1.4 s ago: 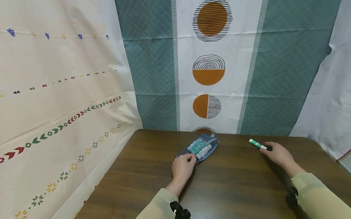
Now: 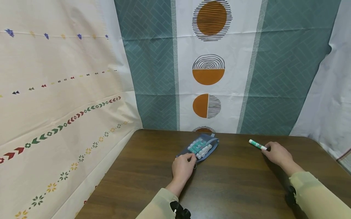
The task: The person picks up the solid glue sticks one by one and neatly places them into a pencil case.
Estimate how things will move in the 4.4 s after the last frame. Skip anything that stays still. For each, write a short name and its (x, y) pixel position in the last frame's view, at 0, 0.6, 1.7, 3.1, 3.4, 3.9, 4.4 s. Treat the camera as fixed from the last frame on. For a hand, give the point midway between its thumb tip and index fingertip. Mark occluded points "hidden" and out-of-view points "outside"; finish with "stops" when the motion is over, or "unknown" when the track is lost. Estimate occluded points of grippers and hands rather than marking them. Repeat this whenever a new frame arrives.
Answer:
green and white glue stick: (258, 145) (257, 146) (244, 149) (219, 146) (218, 145) (215, 144) (214, 144)
right hand: (264, 150) (264, 151) (251, 152) (224, 149) (222, 149) (219, 149) (218, 149)

